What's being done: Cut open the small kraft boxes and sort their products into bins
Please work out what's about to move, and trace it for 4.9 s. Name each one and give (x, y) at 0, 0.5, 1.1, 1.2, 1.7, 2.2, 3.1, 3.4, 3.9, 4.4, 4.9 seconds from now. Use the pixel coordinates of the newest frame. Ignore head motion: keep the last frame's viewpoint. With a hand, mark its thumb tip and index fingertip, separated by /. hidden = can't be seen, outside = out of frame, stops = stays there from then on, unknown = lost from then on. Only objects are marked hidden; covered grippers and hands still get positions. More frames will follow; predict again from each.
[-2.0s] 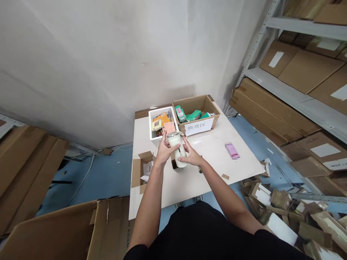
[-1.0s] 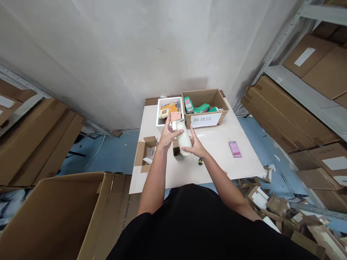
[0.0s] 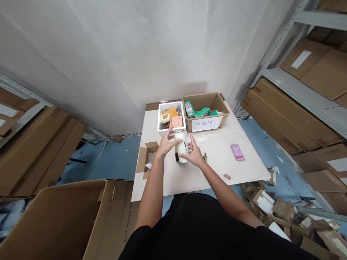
white tumbler bottle: (181, 146) (180, 152) (179, 156) (180, 158) (179, 160) hidden hidden hidden hidden hidden hidden
green and white product box: (178, 159) (180, 154) (180, 154) (179, 154) (178, 160) (177, 162) (179, 161) (178, 161) (179, 159) (187, 126) (189, 109)
right hand: (179, 155)/(190, 133) (180, 155)/(183, 145) (185, 154)/(185, 155) (185, 154)/(185, 155) (182, 160)/(181, 157) (182, 163)/(179, 160) (184, 161)/(182, 158) (182, 162)/(181, 158) (180, 161)/(181, 157) (189, 127)/(189, 123) (194, 104)/(197, 94)

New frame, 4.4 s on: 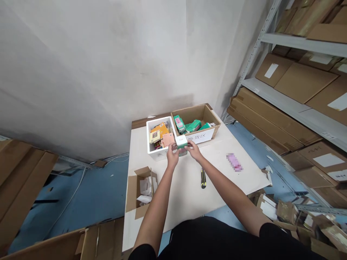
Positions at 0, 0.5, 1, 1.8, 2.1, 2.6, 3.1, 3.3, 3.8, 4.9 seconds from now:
green and white product box: (182, 144) (181, 125) stops
open kraft box with packing paper: (143, 191) (143, 191) (143, 191) (143, 195) (147, 192) (228, 186) outside outside outside hidden
left hand: (180, 149)/(175, 143) (177, 122)/(171, 113) (161, 160)/(156, 151) (145, 214)/(145, 205) (144, 207)/(147, 205) (214, 202)/(217, 199) outside outside outside (163, 237)/(158, 220)
right hand: (185, 147)/(184, 142) (187, 122)/(189, 111) (173, 155)/(171, 144) (155, 210)/(151, 200) (161, 203)/(158, 201) (229, 208)/(227, 204) outside outside outside (171, 225)/(165, 208)

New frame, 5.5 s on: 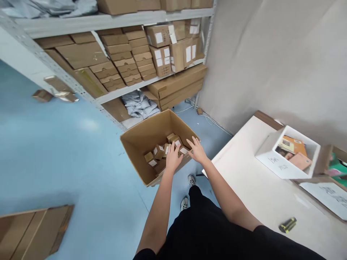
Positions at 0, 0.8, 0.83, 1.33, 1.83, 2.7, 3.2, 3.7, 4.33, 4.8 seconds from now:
taped kraft box with white label: hidden (177, 163) (177, 163) (177, 163) (177, 161) (178, 162) (176, 161) (170, 151) (157, 133) (171, 121)
left hand: (182, 155)/(180, 145) (158, 151)/(155, 144) (158, 151)/(155, 144) (163, 161)/(161, 156) (173, 162)/(170, 158) (173, 160)/(172, 158) (173, 162)/(169, 160) unknown
right hand: (188, 152)/(186, 140) (169, 140)/(165, 132) (169, 140)/(165, 133) (170, 147)/(168, 141) (177, 154)/(174, 150) (177, 158)/(175, 155) (179, 157)/(178, 152) unknown

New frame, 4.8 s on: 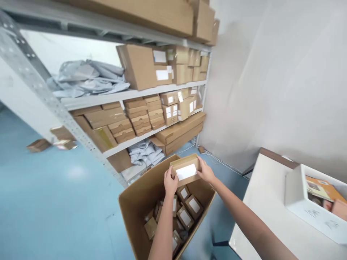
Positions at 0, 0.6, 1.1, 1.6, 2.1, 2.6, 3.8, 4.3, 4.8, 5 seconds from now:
taped kraft box with white label: (185, 170) (263, 199) (297, 247) (299, 240) (303, 240) (312, 255) (317, 257) outside (317, 258) (317, 256)
left hand: (175, 176)/(172, 165) (255, 195)/(254, 185) (309, 256)/(295, 235) (309, 249)/(300, 224) (305, 239)/(305, 221) (321, 259)/(314, 232) outside/(317, 237) outside/(322, 240) outside/(312, 239) outside/(312, 248)
right hand: (198, 171)/(197, 156) (287, 217)/(292, 202) outside (319, 257)/(325, 251) outside outside unknown

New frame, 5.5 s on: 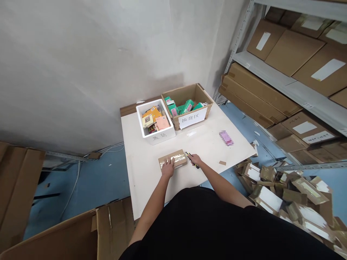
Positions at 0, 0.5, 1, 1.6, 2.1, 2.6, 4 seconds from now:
taped kraft box with white label: (173, 160) (172, 161) (172, 162) (182, 157) (180, 160) (179, 160) (171, 162)
black and yellow utility knife: (192, 160) (194, 163) (185, 152) (198, 163) (199, 157) (198, 158) (186, 161)
left hand: (174, 165)/(174, 158) (174, 166)/(174, 158) (167, 167)/(166, 162) (181, 166)/(184, 153) (181, 167)/(180, 159) (182, 166)/(179, 158) (169, 171)/(167, 164)
right hand: (187, 154)/(190, 159) (188, 160)/(193, 164) (178, 156)/(185, 154) (191, 163)/(198, 162) (194, 151)/(197, 157) (193, 153)/(196, 159) (183, 153)/(184, 158)

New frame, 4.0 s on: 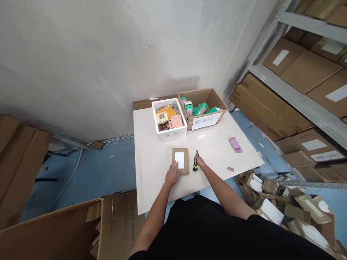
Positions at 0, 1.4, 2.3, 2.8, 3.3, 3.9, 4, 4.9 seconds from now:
taped kraft box with white label: (181, 160) (175, 163) (180, 158) (181, 157) (181, 156) (187, 157) (190, 159) (193, 158)
black and yellow utility knife: (196, 162) (174, 152) (195, 154) (200, 158) (202, 159) (196, 146) (195, 144) (213, 160)
left hand: (179, 169)/(176, 162) (177, 170)/(171, 157) (184, 171)/(175, 162) (181, 162)/(180, 154) (182, 162)/(180, 155) (188, 166)/(185, 162) (190, 167)/(189, 164) (192, 165)/(191, 157)
right hand: (194, 153)/(194, 158) (171, 157)/(174, 156) (189, 157)/(195, 156) (195, 151)/(198, 157) (196, 157)/(201, 161) (191, 148)/(195, 147) (191, 146)/(194, 145) (208, 152)/(209, 159)

